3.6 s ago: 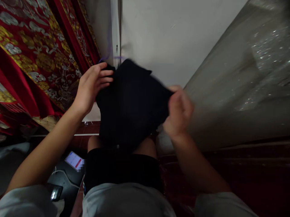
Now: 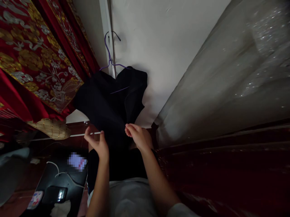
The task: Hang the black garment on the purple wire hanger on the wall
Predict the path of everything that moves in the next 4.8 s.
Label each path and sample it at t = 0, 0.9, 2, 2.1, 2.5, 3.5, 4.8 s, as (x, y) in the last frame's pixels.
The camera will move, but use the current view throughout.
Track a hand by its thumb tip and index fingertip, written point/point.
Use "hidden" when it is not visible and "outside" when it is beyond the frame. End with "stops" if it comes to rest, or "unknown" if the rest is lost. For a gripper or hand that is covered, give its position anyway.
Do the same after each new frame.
black garment: (112, 105) (115, 103) (114, 104) (114, 104) (122, 107) (120, 107) (127, 137)
right hand: (125, 124)/(125, 131) (125, 124)/(125, 131) (123, 88)/(123, 95) (121, 76)/(121, 85) (121, 82)/(123, 92) (130, 121)/(128, 126) (129, 121)/(128, 125)

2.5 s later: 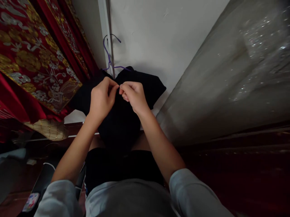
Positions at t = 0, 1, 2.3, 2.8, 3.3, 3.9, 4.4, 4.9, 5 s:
black garment: (120, 110) (118, 109) (124, 139) (122, 138) (121, 137) (117, 119) (119, 120) (118, 117) (118, 118)
left hand: (116, 86)/(117, 87) (82, 119)/(83, 120) unknown
right hand: (119, 85)/(121, 94) (127, 123)/(126, 128) (127, 124)/(125, 127) (126, 124)/(124, 126) (122, 123)/(120, 124) (123, 84)/(123, 84) (132, 90)/(139, 95) stops

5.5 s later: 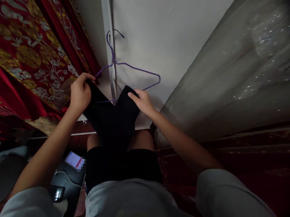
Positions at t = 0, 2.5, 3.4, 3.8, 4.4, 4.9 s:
black garment: (115, 119) hidden (112, 108) (111, 104) (118, 101) (116, 101)
purple wire hanger: (115, 68) (115, 102) (119, 63) stops
left hand: (87, 84)/(95, 79) (129, 107)/(134, 101) (96, 118)/(93, 116) (95, 128)/(89, 125) (119, 131)/(120, 132) (119, 131)/(120, 131)

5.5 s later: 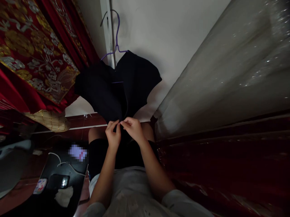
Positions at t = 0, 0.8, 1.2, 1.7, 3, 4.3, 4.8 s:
black garment: (116, 89) (115, 94) (119, 99) (116, 94) (120, 111) (129, 99) (137, 97)
purple wire hanger: (116, 49) (116, 49) (116, 49) (116, 49) (116, 49) (111, 46) (114, 44)
left hand: (119, 123)/(121, 121) (120, 112)/(118, 106) (116, 62)/(117, 67) (72, 95)/(77, 103) (96, 113)/(94, 116) (93, 69)/(96, 65) (105, 59)/(109, 53)
right hand: (120, 122)/(122, 125) (118, 60)/(120, 69) (115, 69)/(120, 75) (118, 105)/(120, 109) unknown

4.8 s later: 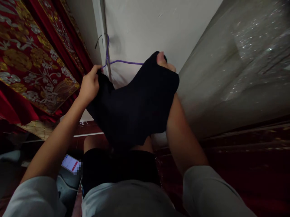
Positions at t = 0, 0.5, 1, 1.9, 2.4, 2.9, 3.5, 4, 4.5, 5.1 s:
black garment: (130, 108) (126, 106) (121, 106) (78, 141) (111, 102) (114, 107) (110, 106) (111, 103) (110, 106) (110, 113)
purple wire hanger: (109, 61) (106, 64) (111, 65) (74, 110) (89, 52) (103, 65) stops
left hand: (101, 73)/(104, 68) (96, 72)/(101, 72) (87, 81)/(88, 83) (77, 115)/(80, 120) (81, 97)/(83, 87) (112, 129)/(114, 127) (112, 133)/(103, 124) (113, 134)/(114, 132) (121, 131)/(123, 131) (113, 86)/(111, 87)

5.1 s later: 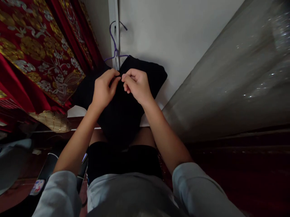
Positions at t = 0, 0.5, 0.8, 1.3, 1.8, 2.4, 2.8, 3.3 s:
black garment: (120, 105) (116, 102) (120, 121) (120, 125) (121, 112) (117, 109) (125, 94) (122, 102)
left hand: (125, 76)/(122, 78) (79, 111)/(86, 114) (106, 113)/(108, 116) (116, 116)/(117, 111) (98, 114)/(95, 116) (93, 75)/(94, 73) (90, 67)/(85, 63) (100, 66)/(94, 68)
right hand: (120, 75)/(123, 82) (121, 114)/(122, 119) (125, 118)/(125, 118) (127, 105)/(123, 102) (134, 84)/(137, 88) (139, 80)/(141, 77) unknown

